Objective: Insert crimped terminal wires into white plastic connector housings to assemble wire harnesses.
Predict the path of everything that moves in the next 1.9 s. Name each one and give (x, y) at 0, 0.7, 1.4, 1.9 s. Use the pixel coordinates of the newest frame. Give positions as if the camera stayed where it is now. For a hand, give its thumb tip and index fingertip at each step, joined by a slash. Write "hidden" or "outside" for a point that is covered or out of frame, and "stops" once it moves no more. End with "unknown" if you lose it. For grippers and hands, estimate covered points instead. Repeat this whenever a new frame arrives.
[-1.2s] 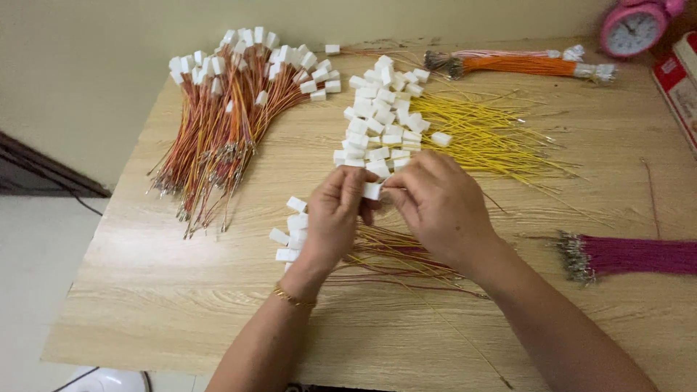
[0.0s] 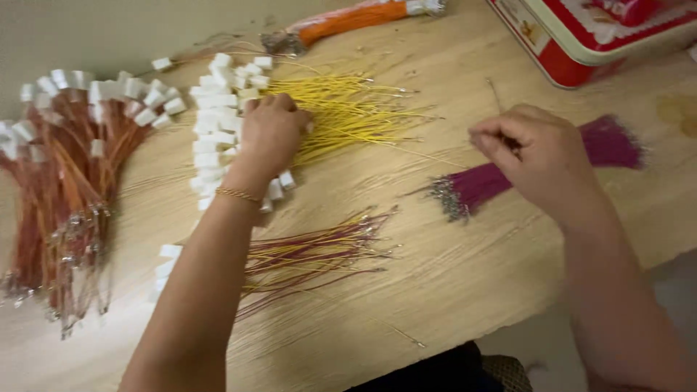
white connector with yellow wire: (307, 126) (225, 134) (222, 196) (224, 212)
left hand: (306, 127)/(310, 123) (240, 145)/(220, 117) (220, 201)/(217, 177) (230, 212)/(235, 190)
right hand: (476, 144)/(472, 142) (465, 176)/(465, 177) (499, 155)/(495, 158) (425, 49)/(432, 47)

